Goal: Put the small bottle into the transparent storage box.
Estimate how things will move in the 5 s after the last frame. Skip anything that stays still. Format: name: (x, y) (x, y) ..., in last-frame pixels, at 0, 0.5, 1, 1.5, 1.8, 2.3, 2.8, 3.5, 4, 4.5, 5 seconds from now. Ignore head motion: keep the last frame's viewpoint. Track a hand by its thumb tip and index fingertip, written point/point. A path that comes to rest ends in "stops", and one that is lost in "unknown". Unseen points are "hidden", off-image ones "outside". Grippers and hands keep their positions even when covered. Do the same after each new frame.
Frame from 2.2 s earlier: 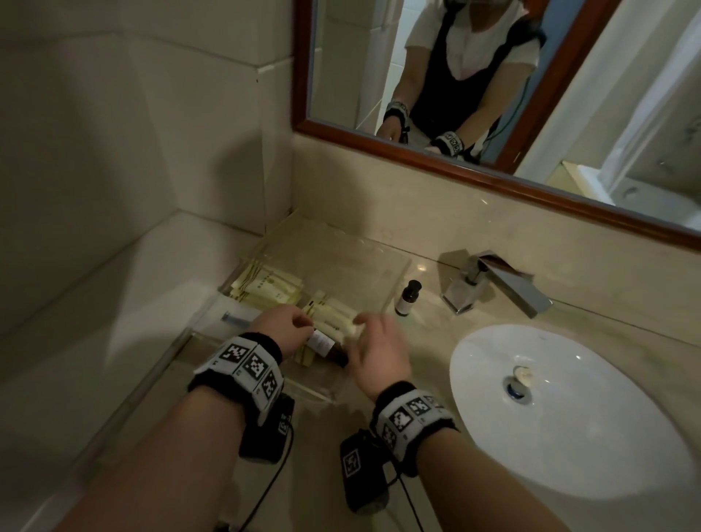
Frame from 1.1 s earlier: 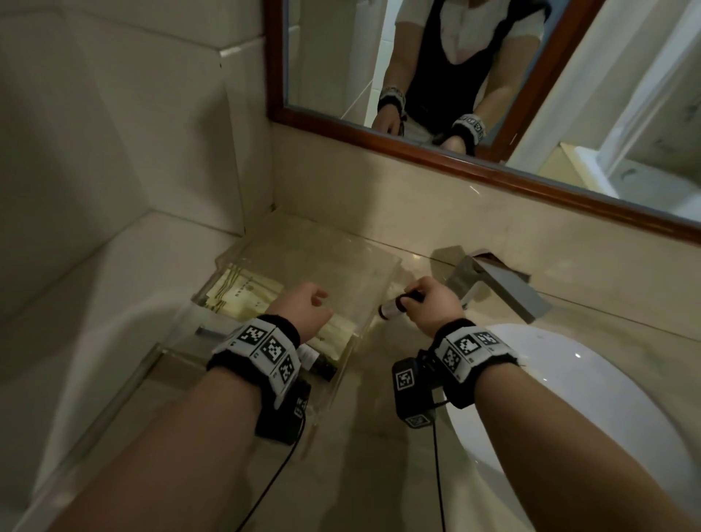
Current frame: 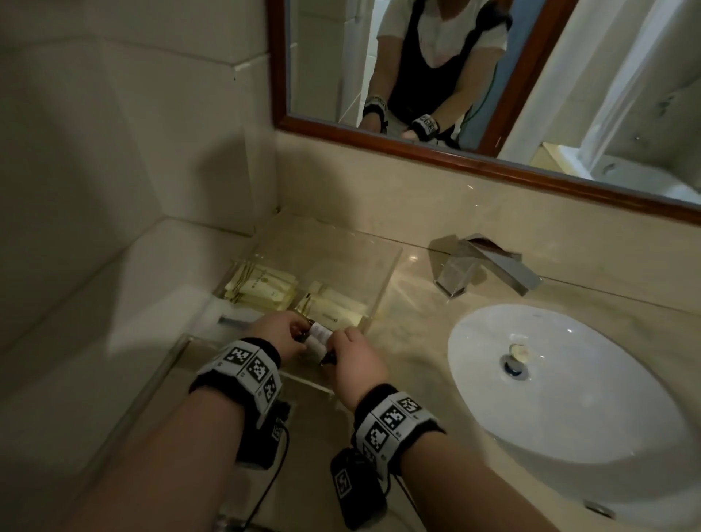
left hand: (304, 346)/(308, 328) (302, 339)/(299, 324) (309, 333)/(306, 327) (304, 332)/(301, 326) (303, 324)/(301, 323) (305, 326)/(303, 323) (309, 323)/(305, 322) (301, 324)/(298, 324) (312, 307)/(309, 300) (450, 337)/(435, 319) (534, 345)/(518, 333)
right hand: (328, 353)/(328, 339) (326, 356)/(329, 339) (324, 352)/(326, 337) (322, 353)/(323, 338) (322, 349)/(321, 336) (318, 354)/(322, 338) (323, 353)/(324, 338) (317, 353)/(316, 342) (342, 343)/(353, 315) (504, 362)/(516, 340) (585, 358)/(589, 342)

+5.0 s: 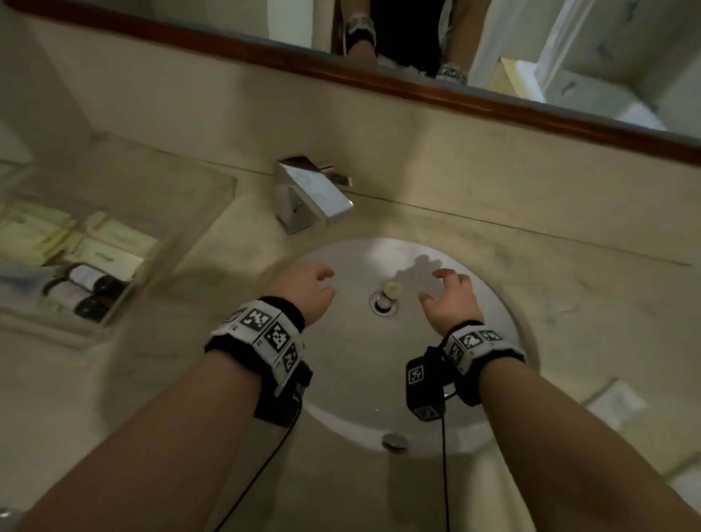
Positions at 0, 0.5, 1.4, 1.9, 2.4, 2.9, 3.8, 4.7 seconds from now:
small round cream soap: (392, 290) (388, 292) (396, 299) (410, 288) (274, 291) (49, 304) (67, 309) hidden
left hand: (334, 280)/(332, 268) (340, 285)/(335, 281) (348, 292)/(341, 290) (349, 285)/(343, 284) (267, 302)/(266, 289) (37, 317)/(42, 305) (68, 306)/(69, 311) (75, 304)/(84, 311)
right hand: (421, 291)/(434, 273) (387, 308)/(386, 284) (401, 302)/(400, 289) (404, 288)/(407, 283) (262, 297)/(270, 284) (42, 308)/(61, 294) (67, 301)/(65, 292) (78, 307)/(83, 296)

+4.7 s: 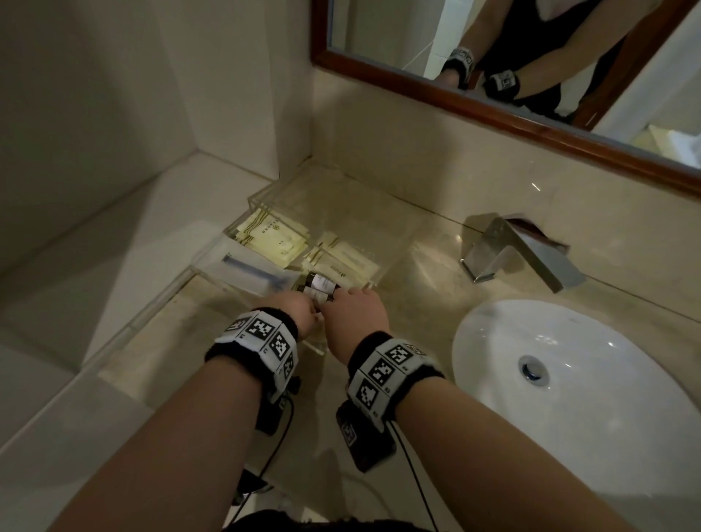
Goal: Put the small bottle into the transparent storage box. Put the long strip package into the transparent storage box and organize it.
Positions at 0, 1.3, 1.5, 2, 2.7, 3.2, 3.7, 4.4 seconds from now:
long white strip package: outside outside outside outside outside outside (654, 423) (333, 295)
left hand: (317, 312)/(310, 317) (318, 294)/(308, 301) (374, 289)/(366, 290) (636, 399)/(618, 389) outside outside (603, 395)/(609, 376) (280, 277)/(289, 262)
right hand: (326, 317)/(321, 306) (369, 317)/(358, 318) (418, 316)/(410, 321) outside/(696, 455) outside outside outside (390, 316)/(385, 304)

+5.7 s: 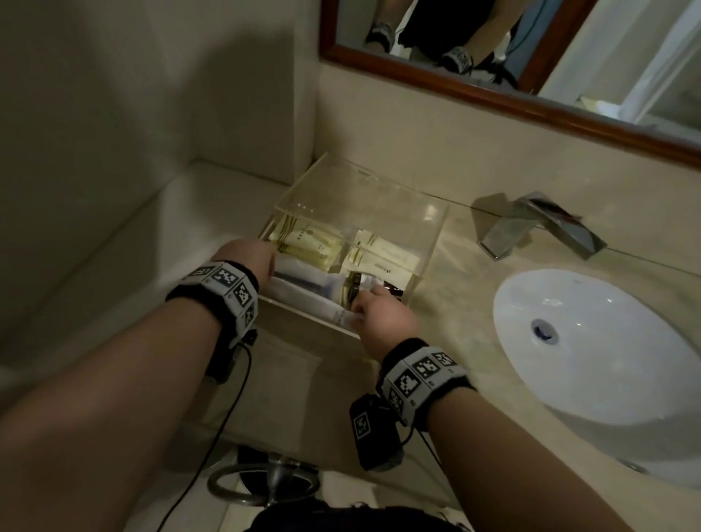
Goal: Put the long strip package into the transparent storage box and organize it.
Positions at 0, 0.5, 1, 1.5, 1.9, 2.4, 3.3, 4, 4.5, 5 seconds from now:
long white strip package: (310, 303) (308, 297) (318, 302) (260, 278) (260, 278) (260, 278) (260, 278) (260, 278) hidden hidden
long white strip package with print: outside outside outside outside outside outside outside (558, 356) (359, 310) (310, 301)
left hand: (265, 268)/(268, 269) (272, 275)/(274, 268) (295, 284)/(295, 276) (473, 311)/(466, 282) outside outside outside (521, 361)/(509, 346) (297, 296)/(297, 280) (251, 273)/(255, 268)
right hand: (360, 316)/(353, 308) (348, 312)/(347, 300) (351, 311)/(358, 301) (530, 324)/(535, 328) outside outside outside (662, 388)/(654, 357) (428, 331)/(425, 329) (363, 316)/(361, 315)

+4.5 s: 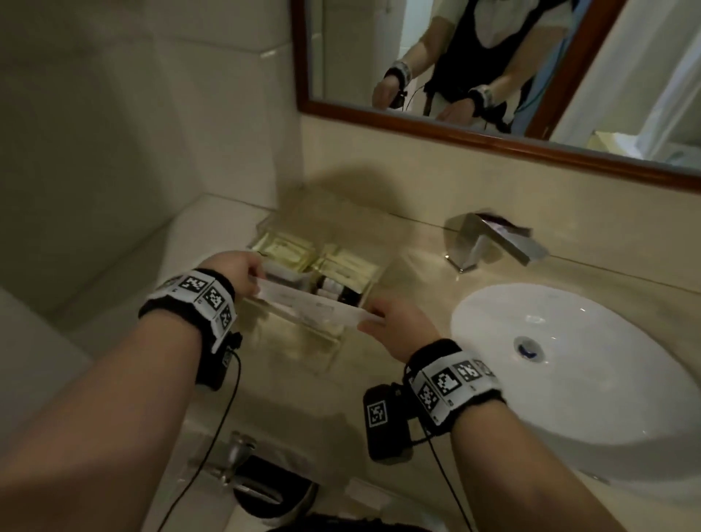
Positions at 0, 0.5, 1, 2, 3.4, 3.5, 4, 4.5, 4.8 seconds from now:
long white strip package with print: (313, 306) (274, 297) (270, 298) (264, 295) (291, 292) stops
left hand: (256, 290)/(260, 279) (228, 275)/(234, 273) (231, 271)/(245, 266) (229, 272)/(234, 270) (313, 272)/(333, 260) (309, 275)/(334, 258) (311, 282)/(333, 269) (315, 294)/(316, 271) (320, 282)/(319, 266)
right hand: (361, 320)/(363, 320) (314, 311)/(317, 312) (313, 315)/(315, 314) (310, 310)/(319, 314) (332, 288)/(350, 276) (333, 287)/(352, 272) (334, 281)/(349, 274) (330, 302)/(340, 302) (344, 295)/(350, 300)

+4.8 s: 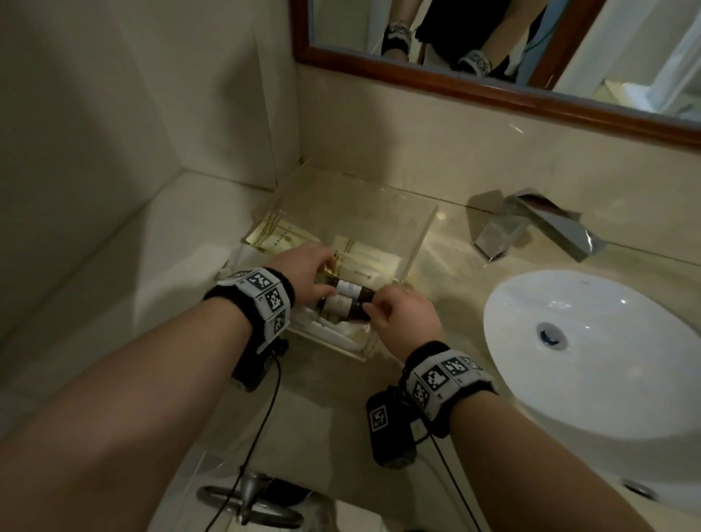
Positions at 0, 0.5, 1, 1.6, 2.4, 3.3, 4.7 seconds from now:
razor in frosted packet: (246, 261) (246, 261) (246, 261) (246, 261) (246, 261) (246, 261) (224, 280)
left hand: (336, 286)/(332, 264) (279, 266)/(277, 236) (283, 261)/(277, 249) (274, 245)/(275, 242) (282, 244)/(290, 230) (322, 261)/(336, 267) (224, 280)/(228, 272)
right hand: (366, 301)/(372, 306) (356, 277)/(346, 274) (283, 271)/(293, 266) (288, 248)/(306, 257) (288, 245)/(303, 252) (355, 286)/(358, 274) (279, 301)/(291, 302)

